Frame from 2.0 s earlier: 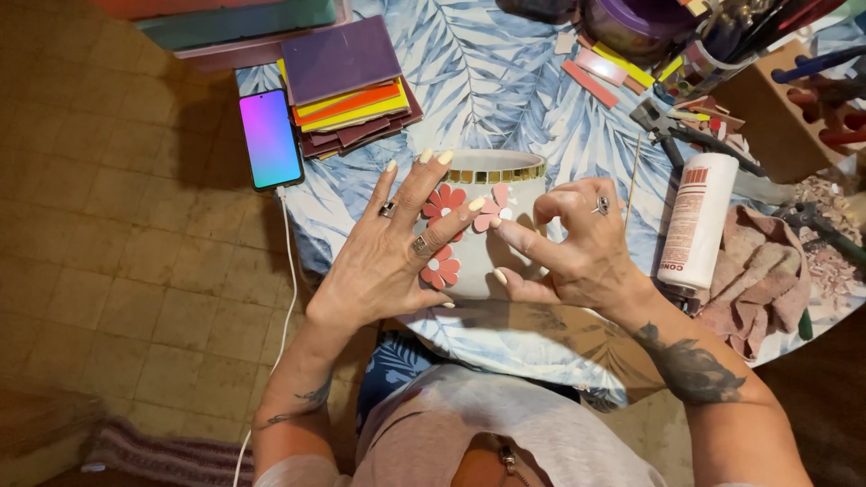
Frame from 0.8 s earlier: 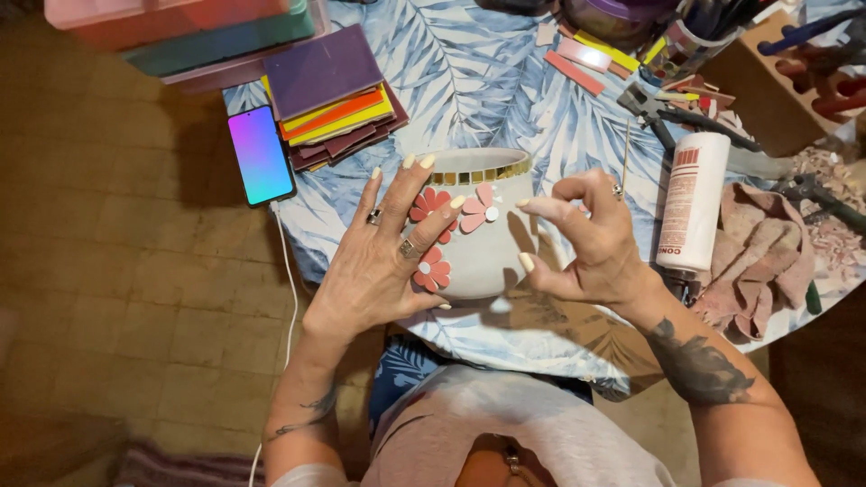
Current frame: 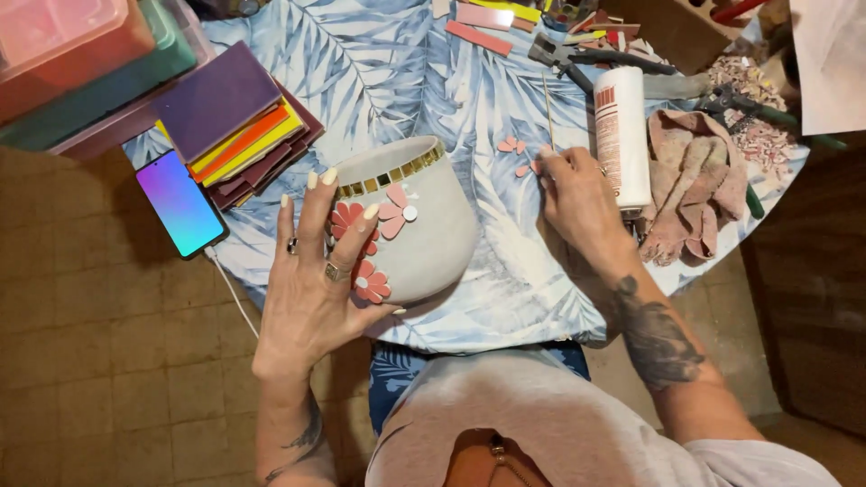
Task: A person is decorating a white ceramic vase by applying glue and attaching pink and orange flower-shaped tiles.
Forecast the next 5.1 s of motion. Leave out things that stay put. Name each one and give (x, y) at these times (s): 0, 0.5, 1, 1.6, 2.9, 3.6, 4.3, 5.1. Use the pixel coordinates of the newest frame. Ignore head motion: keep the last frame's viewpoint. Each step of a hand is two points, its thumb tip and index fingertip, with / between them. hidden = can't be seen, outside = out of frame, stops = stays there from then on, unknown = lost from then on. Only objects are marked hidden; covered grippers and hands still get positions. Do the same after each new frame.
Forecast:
white ceramic vase: (406, 223) (396, 227) (392, 229) stops
pink petal tile: (536, 166) (482, 177) (409, 198) (406, 196) (403, 201) (404, 202) (411, 196) (411, 196)
right hand: (546, 178)/(544, 167) (485, 181)/(491, 168) (415, 193)/(418, 192) (409, 193)/(415, 185) (428, 237)/(412, 189) (419, 267)/(397, 197) (413, 278)/(400, 222) (402, 280)/(387, 222)

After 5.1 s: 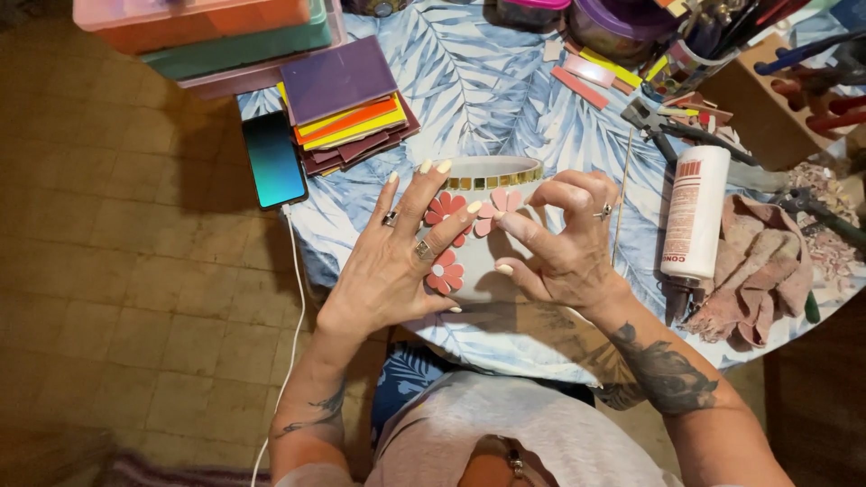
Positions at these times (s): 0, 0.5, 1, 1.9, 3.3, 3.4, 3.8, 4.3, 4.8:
left hand: (465, 306)/(477, 209) (478, 294)/(478, 209) (473, 300)/(479, 209) (479, 301)/(484, 209) (486, 301)/(482, 207) (486, 300)/(482, 207) (467, 311)/(481, 208) (470, 297)/(482, 208) (464, 314)/(478, 206)
right hand: (504, 268)/(501, 213) (497, 273)/(504, 224) (514, 267)/(511, 213) (531, 224)/(530, 215) (495, 264)/(492, 224) (493, 267)/(492, 225) (554, 231)/(542, 206) (517, 234)/(505, 214) (522, 244)/(517, 208)

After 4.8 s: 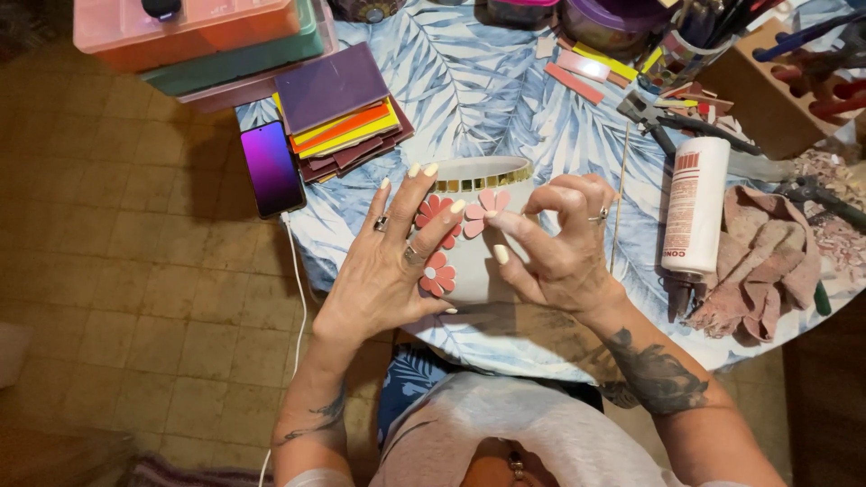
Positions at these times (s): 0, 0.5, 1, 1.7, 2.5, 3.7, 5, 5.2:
white glue bottle: (694, 210) (693, 205) (772, 208) (680, 294) (619, 334) (709, 293) (774, 172) (696, 147)
left hand: (456, 316)/(460, 210) (459, 316)/(460, 209) (453, 319)/(452, 206) (449, 309)/(439, 212) (451, 312)/(441, 211) (456, 318)/(452, 209) stops
right hand: (504, 246)/(498, 211) (665, 241)/(716, 214) (667, 275)/(700, 180) (549, 301)/(586, 219) (523, 309)/(588, 251) (560, 292)/(606, 224) (636, 195)/(676, 160) (711, 144)/(671, 142)

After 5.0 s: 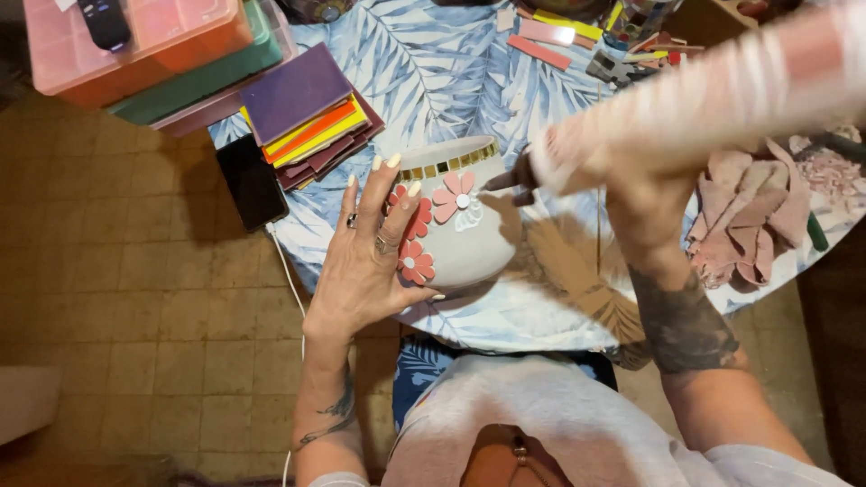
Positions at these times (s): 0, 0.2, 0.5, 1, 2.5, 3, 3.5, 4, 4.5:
white glue bottle: (697, 106) (643, 94) (669, 150) (674, 157) stops
pink petal tile: (569, 180) (569, 180) (569, 180) (568, 179) (450, 214) stops
right hand: (594, 153)/(630, 111) (670, 90)/(635, 94) (649, 182)/(700, 157) (564, 183)/(583, 180) (454, 273)/(453, 218) (449, 272)/(453, 220) (462, 236)/(473, 224) (448, 224)/(463, 221) (476, 220)/(489, 211)

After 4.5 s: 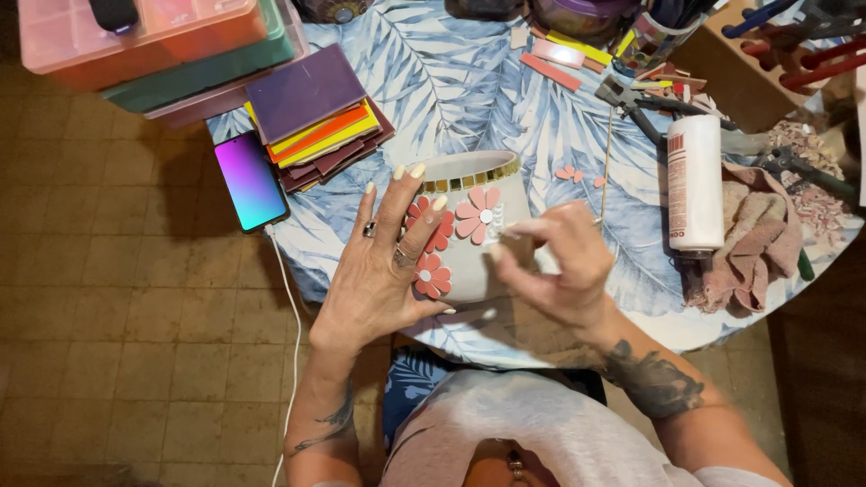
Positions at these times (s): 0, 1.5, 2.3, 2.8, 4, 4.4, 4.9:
pink petal tile: (598, 181) (497, 238) (488, 235) stops
pink petal tile: (562, 173) (562, 173) (562, 173) (562, 173) (566, 176) (558, 180) (524, 225)
right hand: (502, 237)/(517, 230) (498, 252)/(512, 233) (497, 239)/(499, 227) (494, 240)/(501, 227) (566, 176)/(565, 166) (563, 181)/(557, 162) (533, 229)/(538, 217)

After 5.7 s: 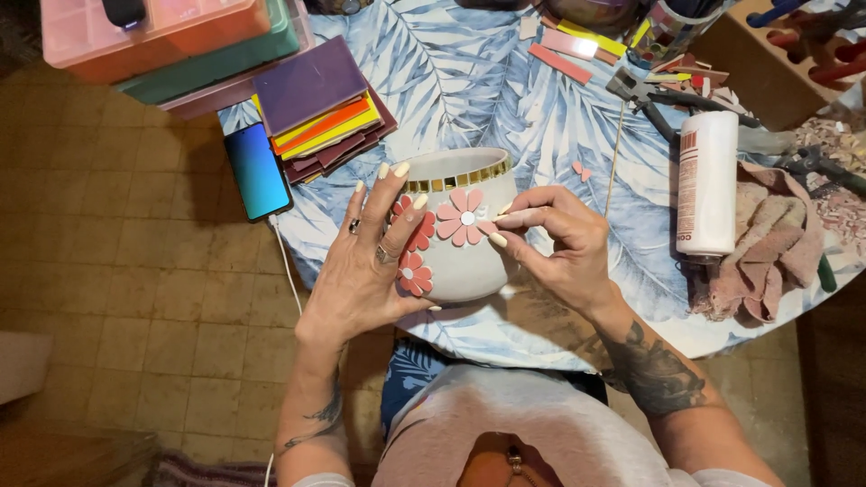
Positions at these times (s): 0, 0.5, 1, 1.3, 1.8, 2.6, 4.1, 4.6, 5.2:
pink petal tile: (585, 174) (585, 174) (585, 174) (585, 174) (585, 174) (508, 217) (488, 215) stops
right hand: (495, 233)/(502, 221) (490, 231)/(497, 217) (488, 266)/(481, 217) (484, 272)/(481, 215) (625, 161)/(616, 146) (521, 220)/(517, 210) (488, 217)/(491, 212) (497, 205)/(497, 203) (485, 205)/(485, 194)

